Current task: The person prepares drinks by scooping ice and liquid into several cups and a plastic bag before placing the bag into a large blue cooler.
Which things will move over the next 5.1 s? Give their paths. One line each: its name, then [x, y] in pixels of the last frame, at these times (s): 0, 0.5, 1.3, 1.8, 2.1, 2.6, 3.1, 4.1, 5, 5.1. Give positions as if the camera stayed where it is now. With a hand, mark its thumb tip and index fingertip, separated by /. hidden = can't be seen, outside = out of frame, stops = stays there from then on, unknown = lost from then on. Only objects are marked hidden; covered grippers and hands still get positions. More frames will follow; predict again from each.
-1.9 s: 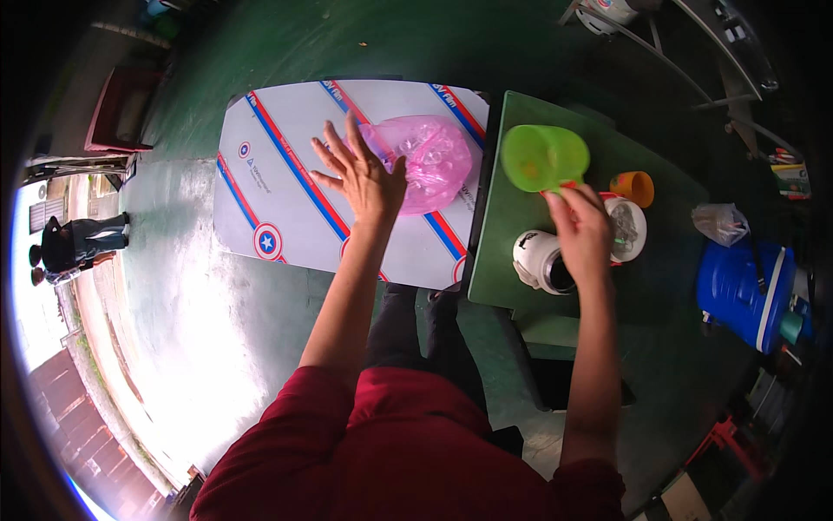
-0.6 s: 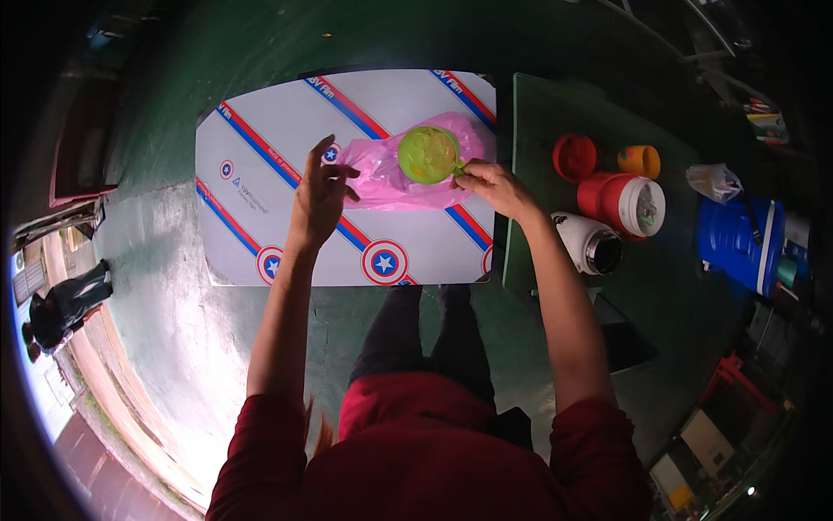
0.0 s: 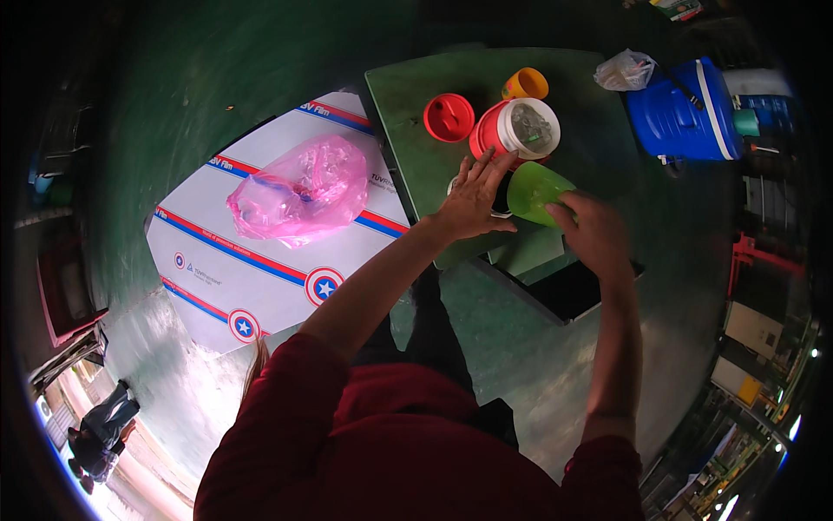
green plastic mug: [539, 194] [537, 186] [385, 137] [298, 150] [320, 172] [326, 183] [325, 204] [540, 196] [529, 198] [528, 198]
pink plastic bag: [302, 190] [302, 190] [320, 181] [296, 207] [280, 207] [288, 204] [290, 212] [314, 207] stops
left hand: [511, 228]/[513, 152] [514, 221]/[519, 155] [339, 189]/[323, 191] [363, 188]/[351, 180] [325, 199]/[291, 188] [229, 140]/[219, 141] [245, 190]/[242, 165] [511, 231]/[514, 159] [514, 222]/[518, 161] [516, 224]/[519, 161]
right hand: [551, 207]/[564, 204] [533, 201]/[546, 204] [418, 155]/[425, 147] [325, 173]/[325, 167] [341, 177]/[341, 171] [354, 182]/[360, 182] [347, 204]/[348, 203] [563, 202]/[568, 205] [529, 191]/[545, 190] [533, 189]/[548, 189]

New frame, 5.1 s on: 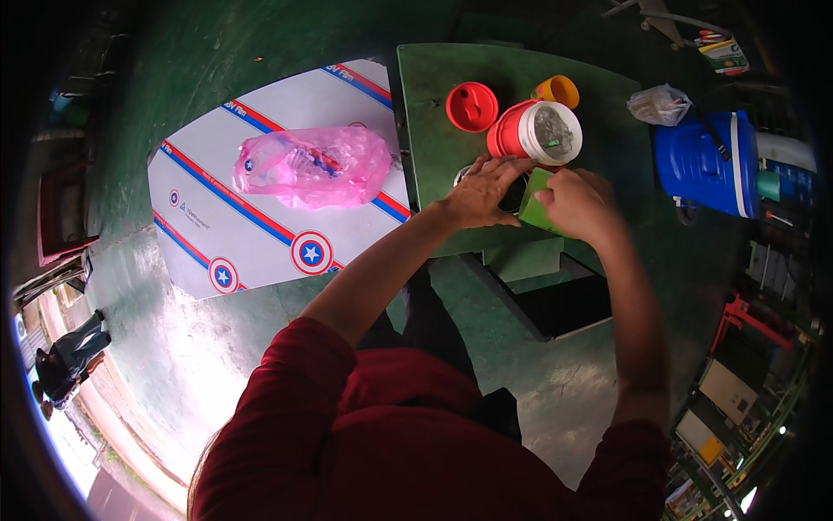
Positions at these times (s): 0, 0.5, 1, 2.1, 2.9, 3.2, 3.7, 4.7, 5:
green plastic mug: [535, 202] [403, 134] [336, 123] [342, 192] [472, 166] [548, 209] [538, 210] [394, 127] [397, 133]
pink plastic bag: [315, 167] [315, 167] [288, 170] [281, 177] [318, 174] [318, 174] [318, 174] [327, 175] [303, 183]
left hand: [517, 227]/[533, 163] [274, 161]/[221, 132] [247, 150]/[216, 131] [223, 130]/[204, 114] [279, 147]/[249, 102] [506, 229]/[522, 150] [515, 219]/[536, 152] [289, 141]/[259, 105] [254, 159]/[245, 128]
right hand: [542, 194]/[558, 197] [444, 145]/[447, 151] [364, 149]/[367, 144] [368, 197]/[373, 195] [514, 201]/[515, 200] [566, 221]/[573, 220] [544, 200]/[558, 205] [375, 169]/[395, 148] [371, 176]/[379, 141]

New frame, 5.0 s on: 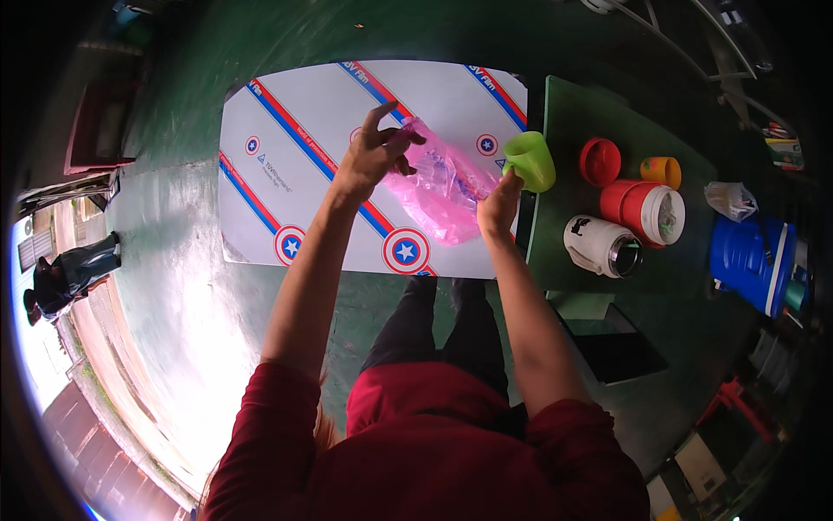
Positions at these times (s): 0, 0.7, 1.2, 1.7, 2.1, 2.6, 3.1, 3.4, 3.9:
green plastic mug: [530, 162] [515, 130] [475, 142] [455, 156] [437, 168] [414, 184] [467, 164] [648, 236] [651, 279]
pink plastic bag: [440, 185] [441, 163] [455, 152] [416, 142] [405, 148] [404, 193] [402, 167] [398, 159] [398, 159]
left hand: [405, 143]/[394, 104] [373, 178]/[347, 110] [411, 134]/[406, 57] [479, 150]/[501, 72] [487, 150]/[499, 76] [438, 139]/[442, 67] [358, 111]/[374, 69] [552, 184]/[576, 126] [610, 281]/[646, 228]
right hand: [491, 194]/[512, 164] [511, 173]/[514, 167] [462, 168]/[462, 154] [434, 161]/[434, 141] [424, 171]/[423, 155] [428, 188]/[421, 197] [512, 193]/[498, 210] [662, 283]/[657, 276] [661, 285]/[666, 287]

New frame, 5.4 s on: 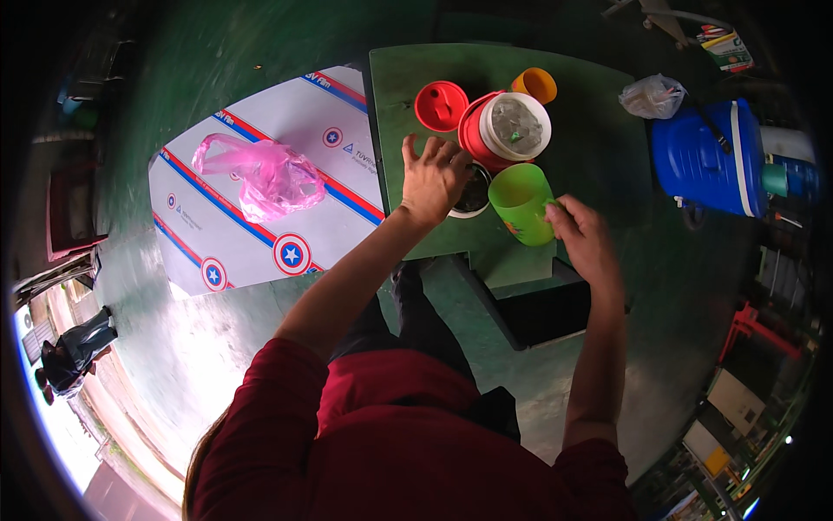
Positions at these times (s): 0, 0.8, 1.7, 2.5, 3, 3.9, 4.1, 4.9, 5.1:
green plastic mug: [523, 203] [543, 205] [563, 206] [289, 172] [284, 179] [271, 194] [281, 190] [506, 186] [508, 185]
left hand: [469, 174]/[467, 159] [483, 179]/[481, 173] [483, 183]/[488, 178] [247, 170]/[190, 174] [247, 205]/[260, 200] [232, 213]/[238, 207] [212, 200]/[205, 191] [481, 222]/[475, 148] [482, 219]/[476, 147]
right hand: [548, 208]/[553, 214] [559, 218]/[550, 232] [577, 226]/[567, 236] [308, 199]/[310, 192] [296, 198]/[299, 192] [309, 202]/[314, 208] [330, 203]/[334, 209] [495, 215]/[505, 214] [496, 214]/[506, 210]

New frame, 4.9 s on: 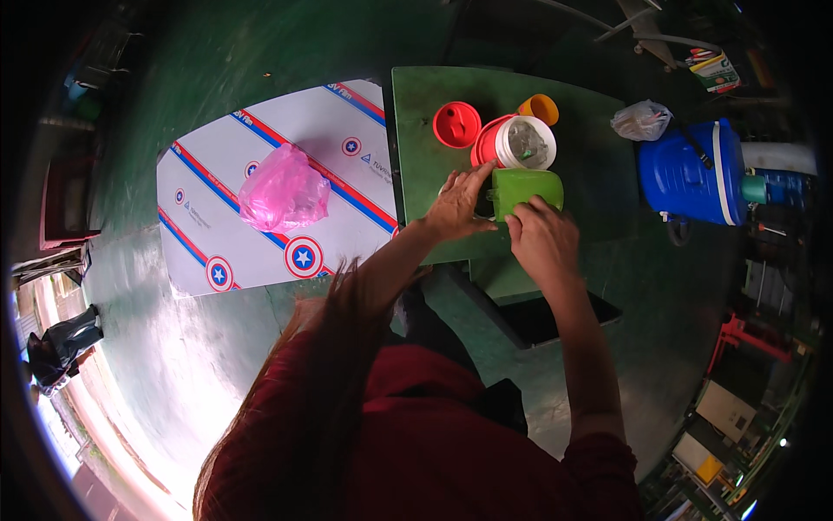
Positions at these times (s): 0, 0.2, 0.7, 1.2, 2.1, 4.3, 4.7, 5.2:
green plastic mug: [527, 191] [528, 190] [536, 202] [608, 189] [611, 168] stops
pink plastic bag: [284, 190] [284, 190] [284, 190] [284, 190] [284, 190] [677, 330] [685, 278] [658, 265]
teal plastic mug: [754, 190] [754, 190] [754, 190] [754, 190] [754, 190] [754, 190] [749, 179] [619, 206]
left hand: [493, 229]/[491, 162] [494, 226]/[491, 161] [492, 224]/[497, 164] [479, 226]/[494, 169] [272, 230]/[256, 211] [674, 359]/[678, 355] [688, 302]/[690, 298] [679, 291]/[685, 281]
right hand: [512, 219]/[521, 218] [513, 218]/[521, 215] [549, 225]/[551, 222] [606, 207]/[601, 204] [632, 217]/[641, 213] [748, 296]/[760, 284] [747, 190]/[763, 167] [619, 221]/[619, 189]

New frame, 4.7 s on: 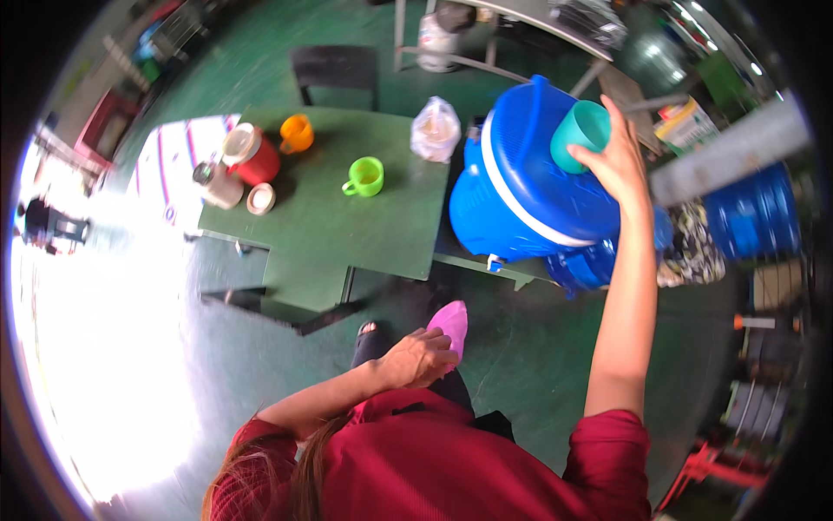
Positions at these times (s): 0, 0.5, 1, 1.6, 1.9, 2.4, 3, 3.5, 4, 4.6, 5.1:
pink plastic bag: [449, 328] [422, 307] [439, 293] [512, 303] [510, 273] [487, 262] [520, 266] [612, 326] [681, 191] [597, 149] [622, 162]
teal plastic mug: [581, 137] [387, 226] stops
blue cooler lid: [553, 163] [553, 163] [553, 163] [568, 154] [570, 153] [601, 117] [598, 81] [673, 81] stops
left hand: [444, 369]/[449, 362] [454, 355]/[471, 344] [476, 341]/[490, 333] [539, 278]/[542, 270] [546, 274]/[548, 265] [545, 275]/[551, 263] [554, 301]/[562, 287] [664, 280]/[665, 282] [724, 41]/[735, 54] [543, 104]/[539, 104] [654, 120]/[654, 115]
right hand: [571, 152]/[603, 98] [388, 246]/[381, 203] [483, 244]/[479, 197] [566, 246]/[542, 201] [571, 248]/[540, 202] [655, 163]/[610, 105] [654, 32]/[667, 18] [563, 381]/[575, 381] [716, 266]/[713, 260] [690, 148]/[690, 146] [686, 163]/[684, 149]

